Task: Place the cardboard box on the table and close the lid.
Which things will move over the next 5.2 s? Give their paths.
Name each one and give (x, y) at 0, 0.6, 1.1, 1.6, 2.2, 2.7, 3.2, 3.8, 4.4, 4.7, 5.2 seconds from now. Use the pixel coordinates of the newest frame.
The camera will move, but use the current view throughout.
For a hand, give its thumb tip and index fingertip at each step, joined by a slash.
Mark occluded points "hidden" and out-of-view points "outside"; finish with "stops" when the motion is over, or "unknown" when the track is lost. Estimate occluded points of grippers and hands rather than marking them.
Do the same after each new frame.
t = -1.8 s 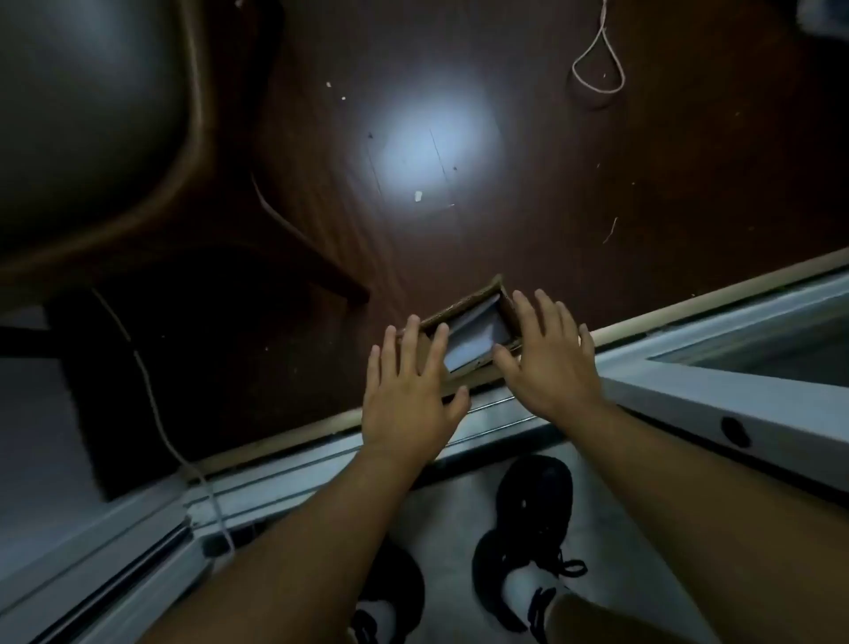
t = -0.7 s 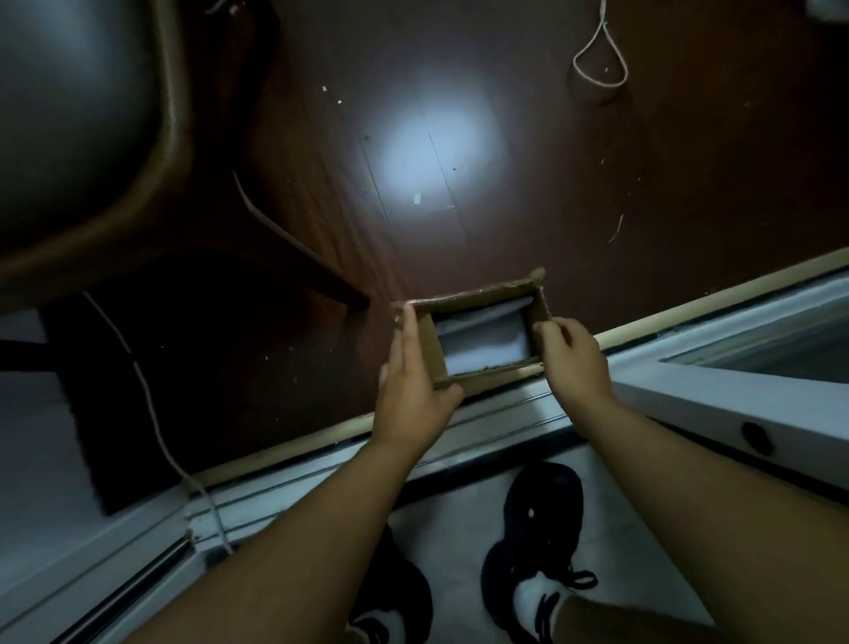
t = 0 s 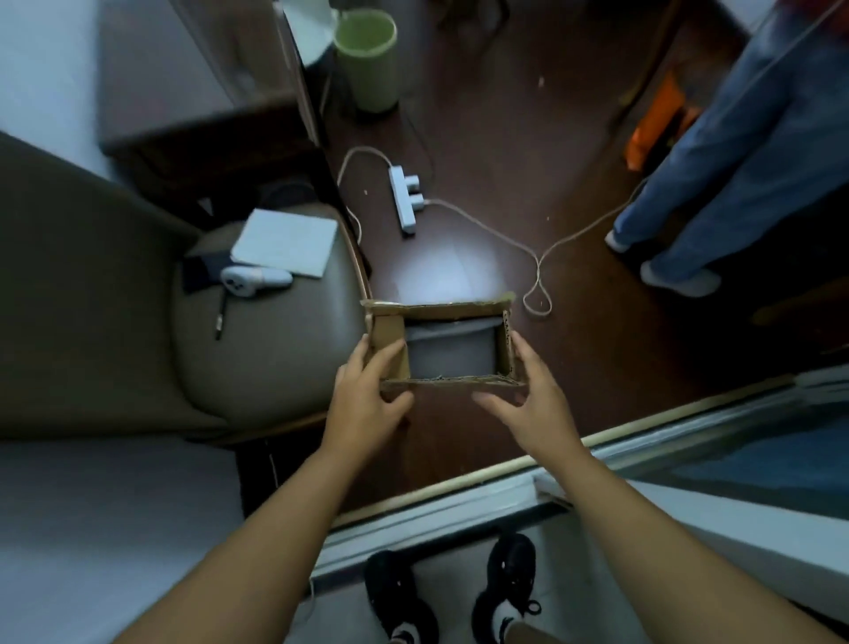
small cardboard box: (442, 343) (310, 97) outside outside outside outside outside outside outside outside outside
left hand: (408, 393)/(402, 340) (261, 229)/(232, 143) (355, 4)/outside outside outside outside outside outside outside outside outside
right hand: (474, 395)/(511, 328) (441, 208)/(478, 76) outside outside outside outside outside outside outside outside outside

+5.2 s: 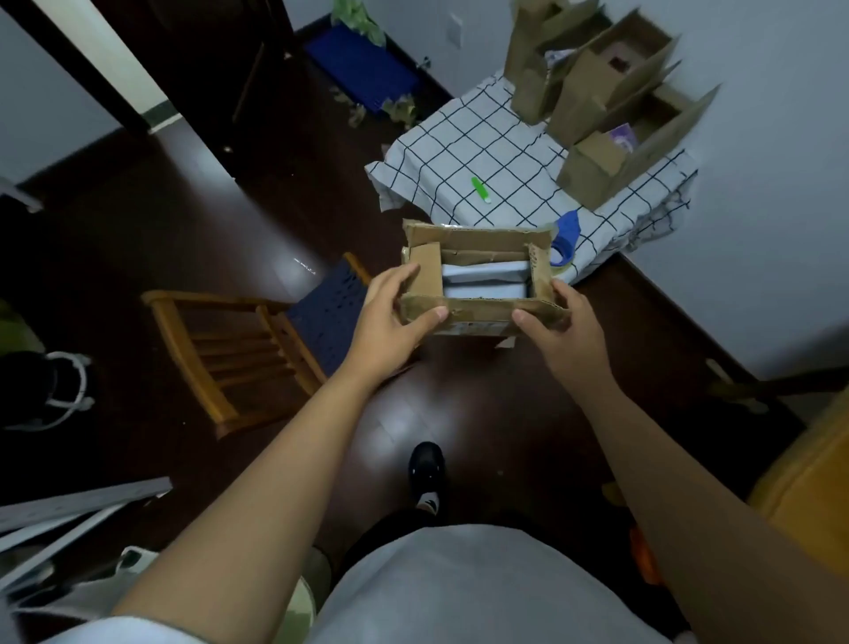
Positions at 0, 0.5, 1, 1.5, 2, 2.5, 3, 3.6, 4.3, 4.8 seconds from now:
small cardboard box: (479, 279) (506, 174) (541, 73) (571, 8) (502, 22) outside (486, 17) (494, 93) (492, 101) (488, 108)
left hand: (441, 309)/(418, 265) (471, 195)/(452, 159) (513, 93)/(495, 58) (539, 17)/outside (471, 17)/outside outside (455, 16)/(473, 2) (467, 87)/(482, 81) (473, 87)/(493, 57) (472, 89)/(479, 88)
right hand: (516, 314)/(549, 281) (536, 207)/(568, 187) (570, 99)/(590, 90) (590, 41)/(618, 39) (510, 46)/(540, 56) (495, 24)/(524, 33) (480, 31)/(507, 42) (484, 109)/(510, 116) (495, 128)/(529, 127) (496, 127)/(515, 127)

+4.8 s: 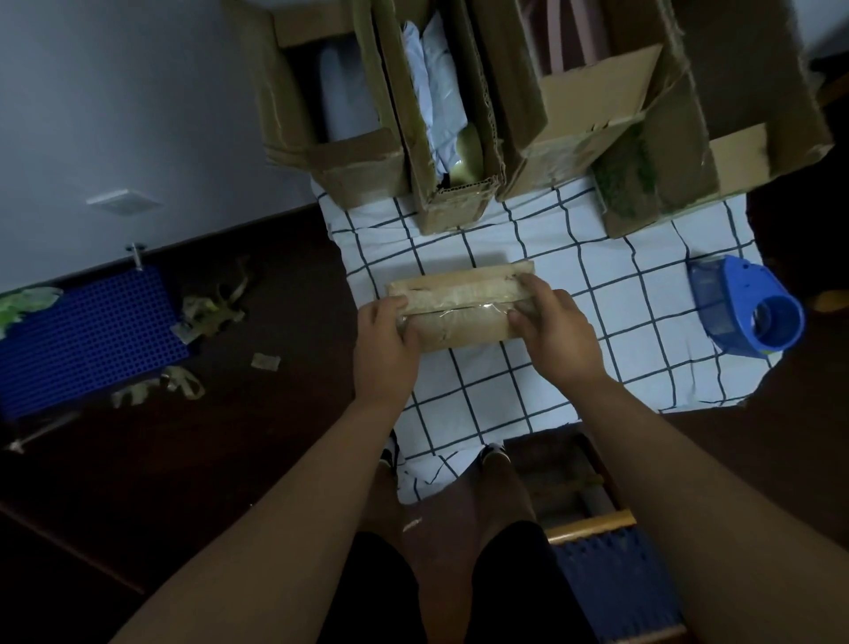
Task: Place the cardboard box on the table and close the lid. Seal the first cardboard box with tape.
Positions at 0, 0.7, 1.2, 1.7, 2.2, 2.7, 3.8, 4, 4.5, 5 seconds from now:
small cardboard box: (462, 307) (493, 284) (500, 291) (513, 324) (570, 373) (609, 382) (639, 382) (642, 395) (646, 408) (646, 408)
blue tape dispenser: (746, 307) (746, 307) (746, 307) (746, 307) (746, 307) (746, 307) (777, 283) (700, 287) (641, 298) (644, 300)
left hand: (412, 322)/(406, 301) (464, 307)/(432, 284) (515, 299)/(500, 275) (539, 317)/(511, 272) (574, 348)/(565, 307) (605, 341)/(601, 303) (623, 341)/(620, 301) (629, 342)/(622, 308) (631, 336)/(616, 329) (638, 329)/(611, 340)
right hand: (514, 312)/(521, 275) (554, 281)/(555, 242) (550, 281)/(547, 247) (544, 282)/(549, 245) (582, 340)/(593, 281) (694, 338)/(726, 290) (740, 325)/(756, 326) (684, 326)/(702, 323) (642, 328)/(648, 319) (653, 329)/(646, 311)

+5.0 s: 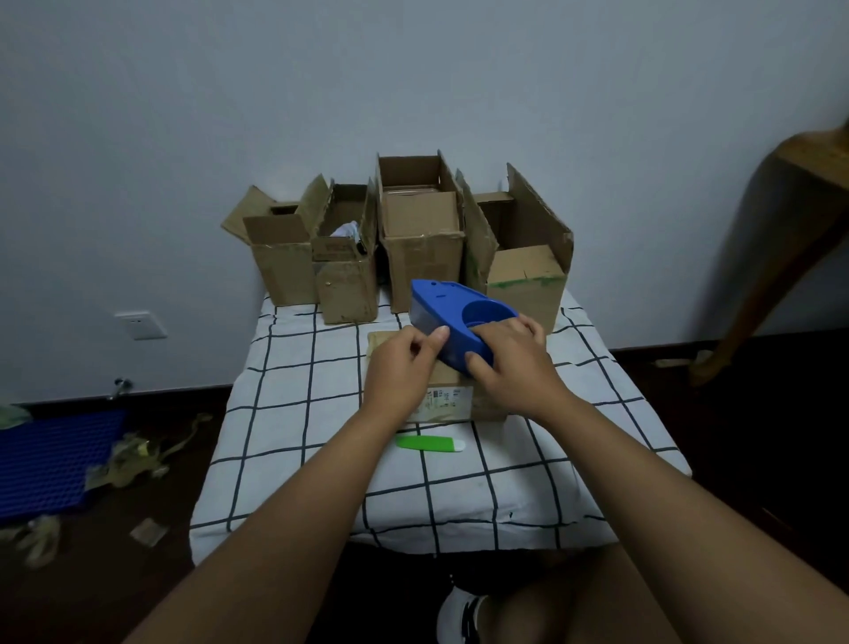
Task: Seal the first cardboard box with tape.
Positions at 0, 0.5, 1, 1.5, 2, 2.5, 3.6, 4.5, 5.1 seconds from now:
blue tape dispenser: (459, 321) (452, 301) (443, 318) (442, 324) (441, 326) (440, 332) (462, 284) (463, 245) (465, 266)
left hand: (442, 327)/(432, 355) (430, 316)/(430, 332) (425, 325)/(421, 340) (423, 328)/(424, 310) (417, 331)/(419, 334) (420, 339)/(420, 334) (361, 334)/(375, 334) (434, 308)/(365, 250) (328, 302)/(338, 279)
right hand: (469, 346)/(467, 337) (458, 338)/(459, 327) (449, 332)/(452, 339) (446, 340)/(447, 345) (449, 341)/(448, 346) (449, 346)/(449, 349) (490, 321)/(491, 306) (493, 293)/(496, 273) (491, 286)/(501, 274)

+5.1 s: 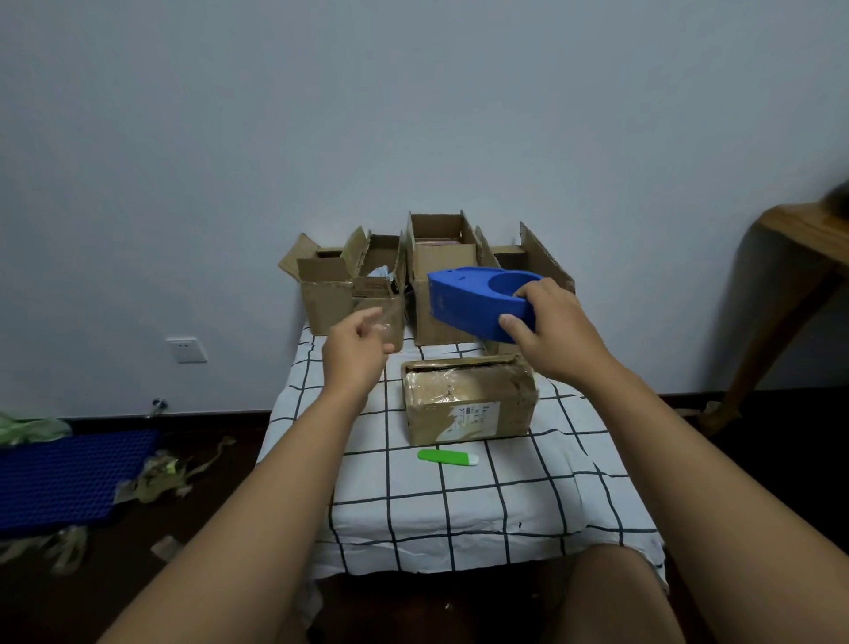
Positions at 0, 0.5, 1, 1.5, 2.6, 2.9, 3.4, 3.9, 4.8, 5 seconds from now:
small cardboard box: (468, 398) (468, 398) (468, 398) (477, 394) (470, 399) (469, 399) (468, 400) (470, 399) (462, 384) (416, 386)
blue tape dispenser: (483, 303) (503, 297) (512, 319) (513, 319) (510, 342) (511, 343) (512, 343) (512, 346) (508, 326) (469, 331)
left hand: (372, 326)/(381, 308) (367, 312)/(376, 310) (390, 344)/(400, 344) (394, 338)/(408, 344) (399, 377)/(401, 377) (400, 383)/(405, 386) (410, 399)/(423, 387) (392, 386)/(404, 380) (459, 405)/(439, 333) (408, 409)/(404, 333)
right hand: (503, 318)/(512, 309) (520, 280)/(540, 289) (513, 285)/(534, 295) (509, 282)/(529, 290) (500, 309)/(519, 316) (500, 310)/(520, 317) (502, 312)/(519, 319) (501, 313)/(517, 320) (506, 292)/(525, 298) (466, 298)/(482, 306)

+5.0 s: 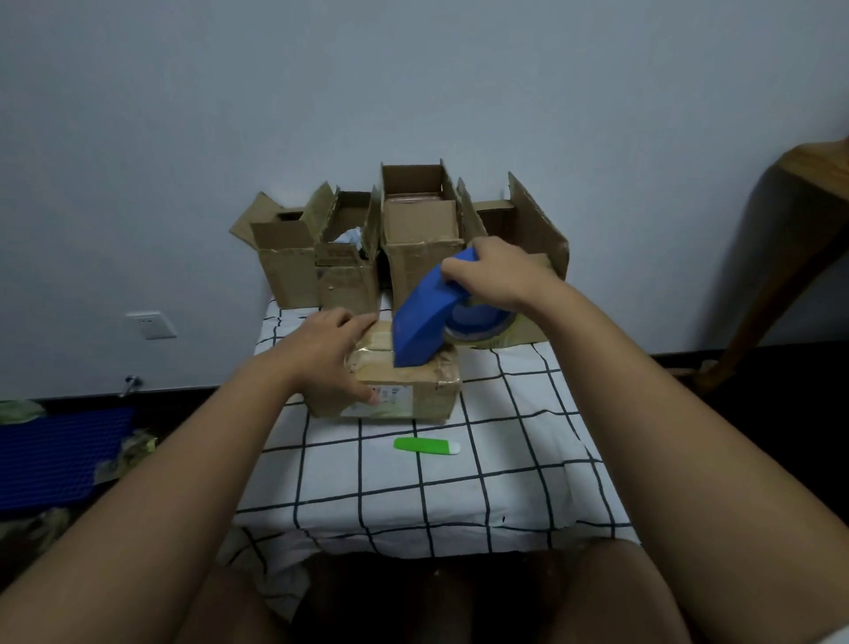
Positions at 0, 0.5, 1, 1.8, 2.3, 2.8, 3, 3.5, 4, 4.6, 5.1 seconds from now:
small cardboard box: (385, 373) (351, 383) stops
blue tape dispenser: (444, 308) (406, 333) (418, 335) (429, 352) (428, 346) (450, 343) (466, 340) (482, 353) (478, 360) (498, 368) (481, 371)
left hand: (377, 398)/(373, 309) (369, 383)/(359, 330) (392, 389)/(361, 331) (394, 387)/(375, 335) (393, 386)/(374, 335) (392, 386)/(371, 332) (394, 387)/(372, 332) (391, 385)/(385, 337) (432, 391)/(417, 335) (427, 383)/(425, 341) (426, 391)/(430, 360)
right hand: (439, 269)/(459, 278) (404, 300)/(428, 308) (425, 303)/(446, 313) (405, 328)/(417, 322) (435, 377)/(416, 310) (448, 354)/(430, 305) (468, 348)/(448, 302) (483, 363)/(460, 317) (478, 368)/(457, 325) (497, 376)/(470, 335) (473, 380)/(447, 343)

